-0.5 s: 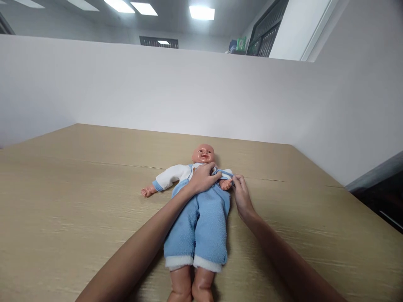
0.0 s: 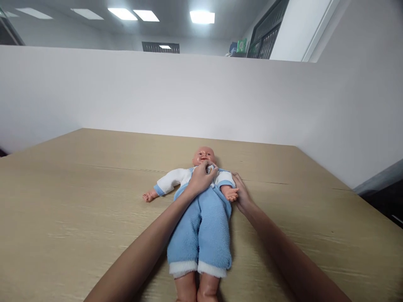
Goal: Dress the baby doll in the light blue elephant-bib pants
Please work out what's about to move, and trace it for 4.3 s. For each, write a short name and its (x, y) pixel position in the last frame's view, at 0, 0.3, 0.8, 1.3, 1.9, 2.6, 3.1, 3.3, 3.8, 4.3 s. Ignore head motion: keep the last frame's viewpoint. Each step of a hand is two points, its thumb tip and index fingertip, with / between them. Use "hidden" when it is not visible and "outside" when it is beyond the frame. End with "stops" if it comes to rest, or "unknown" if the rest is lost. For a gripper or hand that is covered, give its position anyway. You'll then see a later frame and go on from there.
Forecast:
left hand: (217, 168)/(217, 168) (214, 166)/(211, 162) (219, 171)/(216, 167) (219, 171)/(216, 168) (185, 175)/(185, 177) (179, 185)/(181, 190) (179, 180)/(179, 184) (183, 183)/(182, 187) (184, 182)/(181, 192) (181, 181)/(180, 185)

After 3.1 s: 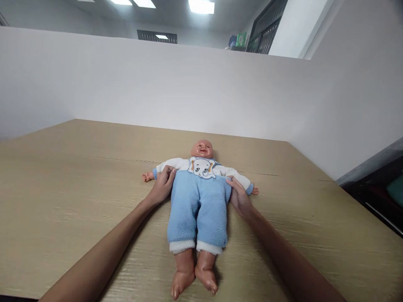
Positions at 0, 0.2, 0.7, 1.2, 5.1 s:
right hand: (227, 179)/(227, 182) (223, 182)/(227, 179) (223, 183)/(224, 183) (237, 185)/(242, 179) (195, 180)/(193, 176)

